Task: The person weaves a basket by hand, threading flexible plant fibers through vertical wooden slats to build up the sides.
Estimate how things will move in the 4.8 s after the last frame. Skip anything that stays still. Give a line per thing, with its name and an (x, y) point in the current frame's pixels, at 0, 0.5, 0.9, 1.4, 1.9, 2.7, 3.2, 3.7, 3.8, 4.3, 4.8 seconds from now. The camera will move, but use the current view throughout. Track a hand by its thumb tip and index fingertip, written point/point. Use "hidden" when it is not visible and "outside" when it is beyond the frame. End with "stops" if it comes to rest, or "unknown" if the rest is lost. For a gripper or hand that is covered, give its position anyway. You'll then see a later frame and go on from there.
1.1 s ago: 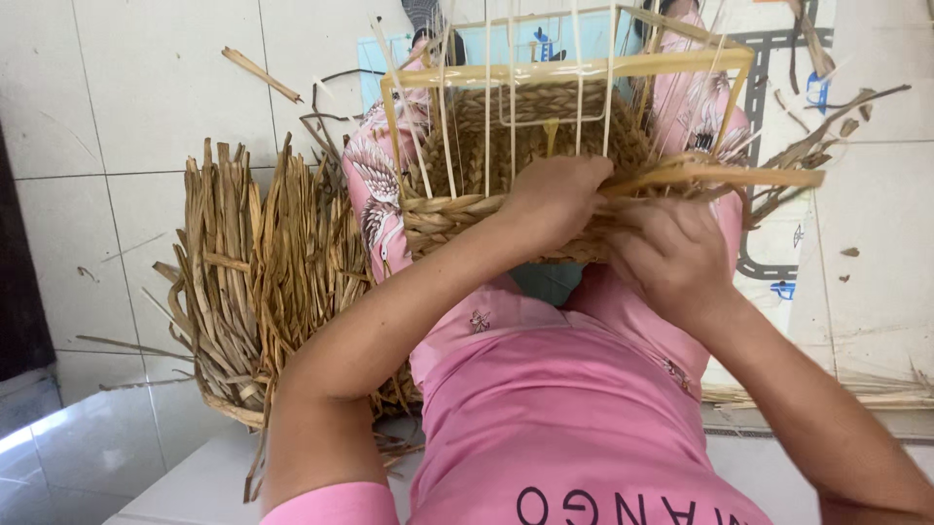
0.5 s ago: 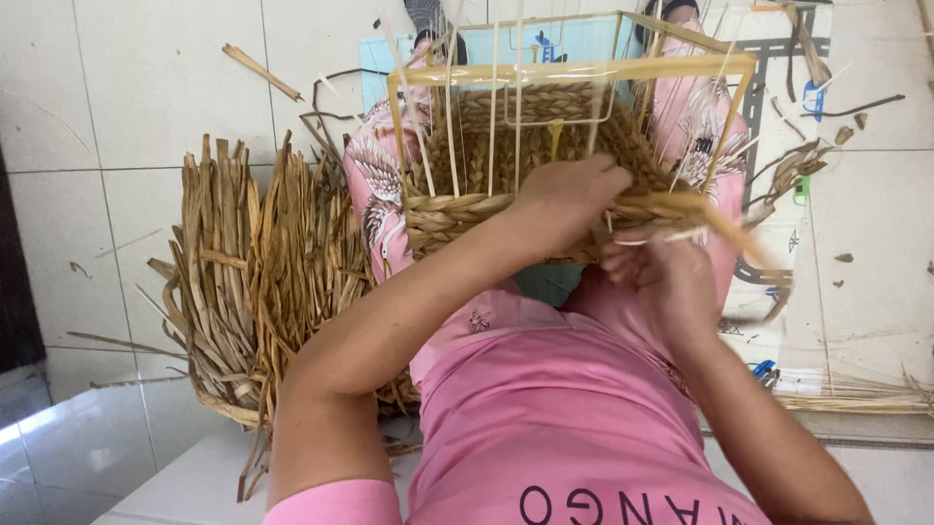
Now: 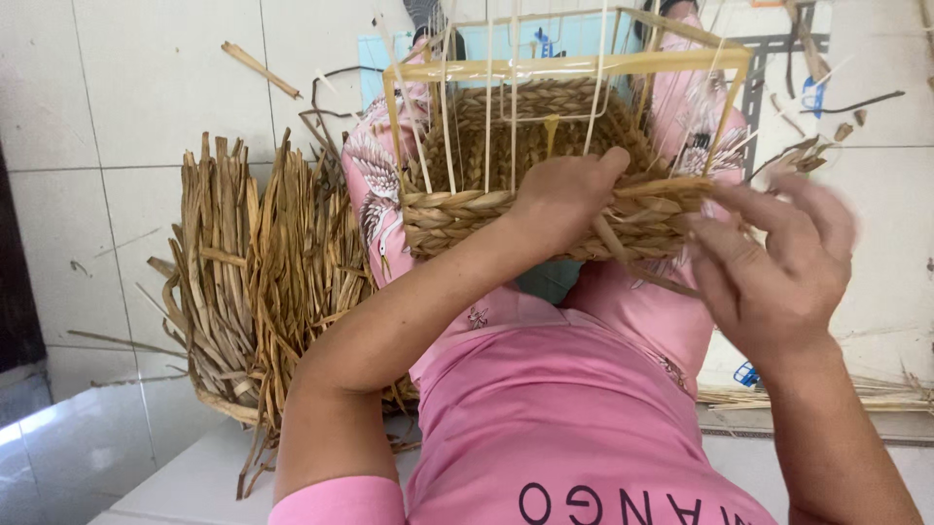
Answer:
long dried fiber weaving strands: (664, 193) (640, 212) (653, 211) (662, 181) (686, 202) (700, 198) (741, 191) (719, 195) (707, 197) (701, 207) (705, 190)
left hand: (605, 192)/(607, 179) (612, 191)/(601, 187) (624, 203)/(620, 188) (631, 200)/(625, 193) (623, 205)/(626, 199) (661, 207)/(668, 189) (661, 202)/(661, 193) (662, 199)/(665, 194) (654, 199)/(661, 192) (689, 209)/(669, 192) (673, 198)/(672, 178)
right hand: (679, 237)/(682, 222) (640, 225)/(656, 216) (637, 252)/(651, 244) (664, 195)/(657, 185) (707, 211)/(709, 176) (695, 206)/(712, 192) (688, 195)/(681, 170) (724, 208)/(736, 176) (698, 207)/(716, 180) (696, 217)/(713, 202) (699, 156)/(719, 142)

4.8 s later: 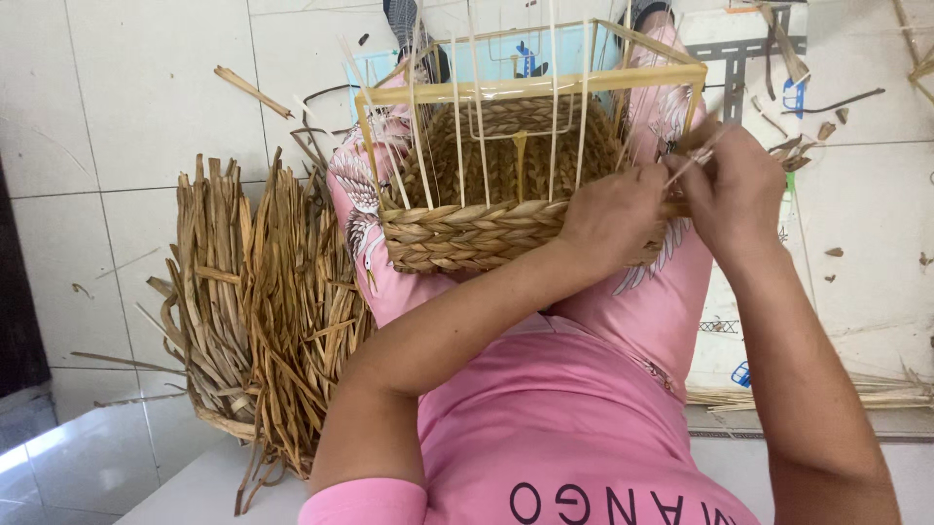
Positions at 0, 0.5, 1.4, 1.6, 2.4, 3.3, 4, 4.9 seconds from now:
woven basket with yellow frame and upright slats: (527, 168) (528, 164) (522, 163) (523, 163) (604, 197) (634, 159) (621, 158) (617, 160)
long dried fiber weaving strands: (686, 190) (691, 203) (714, 198) (702, 222) (654, 289) (538, 175) (506, 180) (526, 190)
left hand: (655, 199)/(653, 179) (652, 213)/(654, 202) (697, 191)/(701, 180) (696, 201)/(698, 190) (492, 285)/(491, 273) (439, 193)/(433, 184) (456, 197)/(455, 192) (485, 189)/(481, 181)
right hand: (677, 157)/(696, 142) (737, 161)/(745, 162) (764, 176)/(734, 178) (703, 239)/(698, 232) (862, 135)/(823, 137) (573, 247)/(559, 243) (508, 208)/(494, 185) (513, 188)/(503, 173)

